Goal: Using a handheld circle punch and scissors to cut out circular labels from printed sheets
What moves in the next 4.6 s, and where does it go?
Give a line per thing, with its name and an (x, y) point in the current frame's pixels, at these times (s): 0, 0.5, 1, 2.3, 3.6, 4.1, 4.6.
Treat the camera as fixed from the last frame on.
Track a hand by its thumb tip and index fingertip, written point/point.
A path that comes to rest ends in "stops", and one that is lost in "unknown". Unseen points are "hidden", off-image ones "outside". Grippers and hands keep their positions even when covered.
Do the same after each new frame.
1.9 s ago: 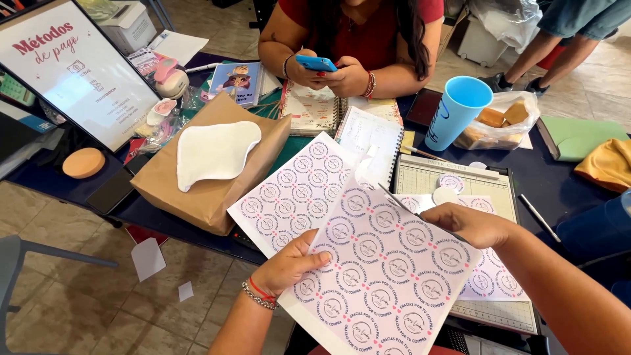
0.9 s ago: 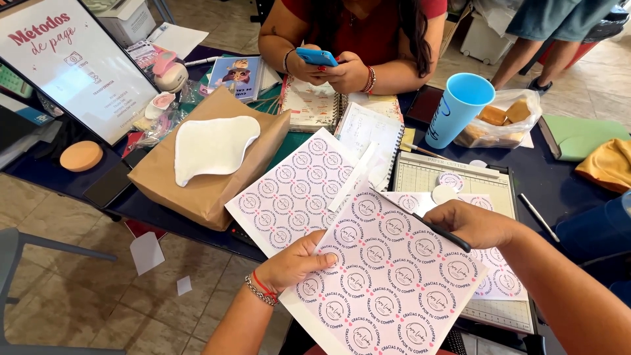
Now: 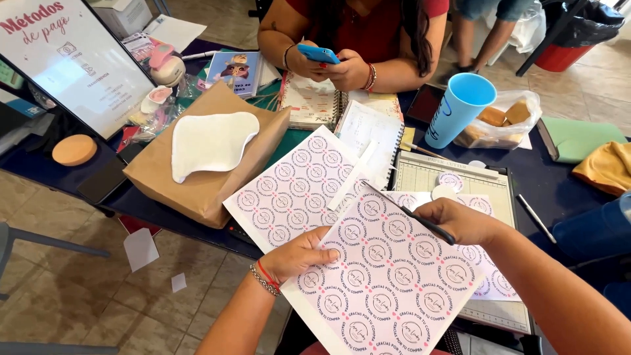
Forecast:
printed label sheet with trimmed edges: (383, 275) (354, 264) (227, 200) (354, 241) (454, 266) stops
black-handled scissors: (416, 217) (433, 191) (486, 148) (592, 312) (600, 343) stops
left hand: (338, 252)/(352, 240) (308, 248)/(318, 225) (229, 247)/(235, 233) (345, 248)/(343, 230) unknown
right hand: (416, 242)/(414, 240) (437, 210)/(424, 202) (500, 158)/(444, 154) (588, 343)/(599, 327) outside outside outside

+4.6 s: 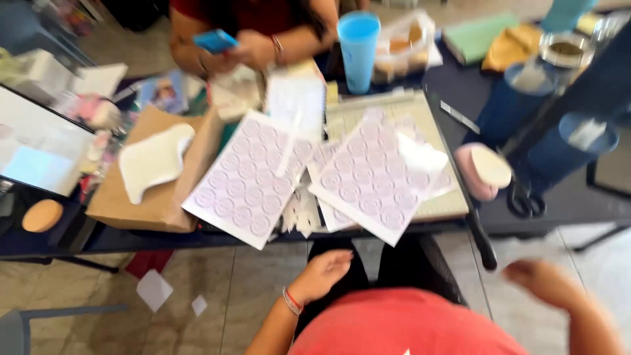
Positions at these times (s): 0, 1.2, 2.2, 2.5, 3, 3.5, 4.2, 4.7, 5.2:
printed label sheet with trimmed edges: (377, 179) (350, 162) (289, 213) (304, 224) (354, 254) (365, 253) stops
pink and white circle punch: (482, 170) (501, 265) outside (480, 310) (469, 319) (456, 317) (451, 320) stops
left hand: (346, 261)/(350, 250) (338, 233)/(336, 215) (256, 303)/(263, 287) (262, 307)/(269, 293) (293, 315)/(302, 304) (308, 316)/(317, 303) (307, 316)/(316, 306) stops
right hand: (505, 266)/(508, 268) (538, 246)/(488, 239) outside/(450, 333) (511, 325)/(456, 284) (496, 323)/(463, 285) (483, 318)/(458, 286) (478, 322)/(455, 288) stops

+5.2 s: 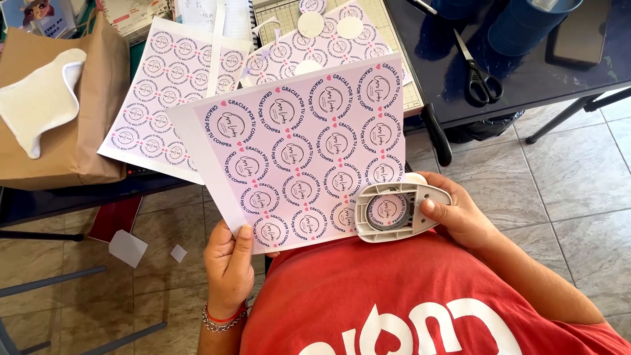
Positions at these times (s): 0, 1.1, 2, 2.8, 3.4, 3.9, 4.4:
printed label sheet with trimmed edges: (299, 157) (284, 133) outside outside outside outside outside
pink and white circle punch: (400, 209) (400, 197) outside outside outside outside outside
left hand: (247, 229)/(258, 220) (229, 207)/(237, 198) outside (220, 2)/(227, 3) (232, 4)/(240, 7) (244, 3)/(251, 1) outside
right hand: (423, 203)/(404, 180) (426, 188)/(399, 170) outside outside outside outside outside

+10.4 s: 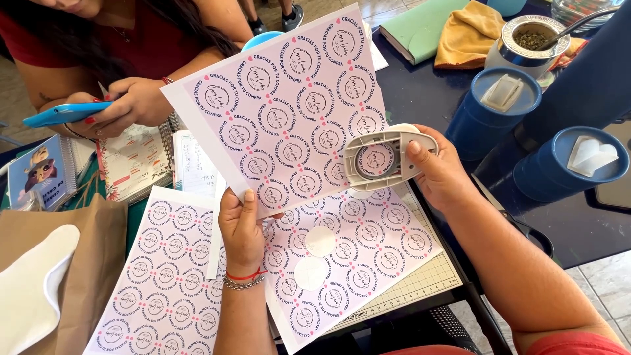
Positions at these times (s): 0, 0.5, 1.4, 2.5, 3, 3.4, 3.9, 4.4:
printed label sheet with trimmed edges: (284, 112) (283, 113) (286, 126) (291, 147) (266, 127) (251, 126) (280, 136) (294, 142)
pink and white circle punch: (389, 157) (388, 158) (389, 160) (384, 142) (386, 140) (399, 140) (420, 134) (410, 140)
round punched-out label: hidden hidden (377, 163) hidden (405, 209) stops
left hand: (247, 192)/(254, 189) (247, 192)/(254, 186) (250, 194)/(245, 178) (257, 193)/(250, 179) (241, 190)/(235, 178) (227, 188)/(223, 181) (247, 189)/(244, 181) (256, 190)/(255, 182)
right hand: (411, 143)/(406, 130) (409, 145)/(404, 131) (408, 144)/(408, 132) (403, 148)/(411, 106) (408, 142)/(413, 106) (434, 121)/(421, 110) (463, 108)/(431, 113) (447, 114)/(428, 108)

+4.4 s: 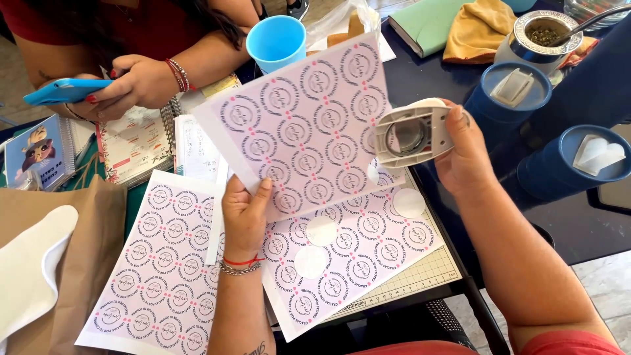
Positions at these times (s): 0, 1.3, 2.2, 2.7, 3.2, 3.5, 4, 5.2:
printed label sheet with trimmed edges: (301, 130) (318, 137) stops
pink and white circle punch: (417, 133) (403, 144) stops
left hand: (261, 177)/(260, 170) (273, 179)/(273, 174) stops
right hand: (456, 108)/(437, 102) (434, 119)/(422, 112) (432, 120)/(422, 113) stops

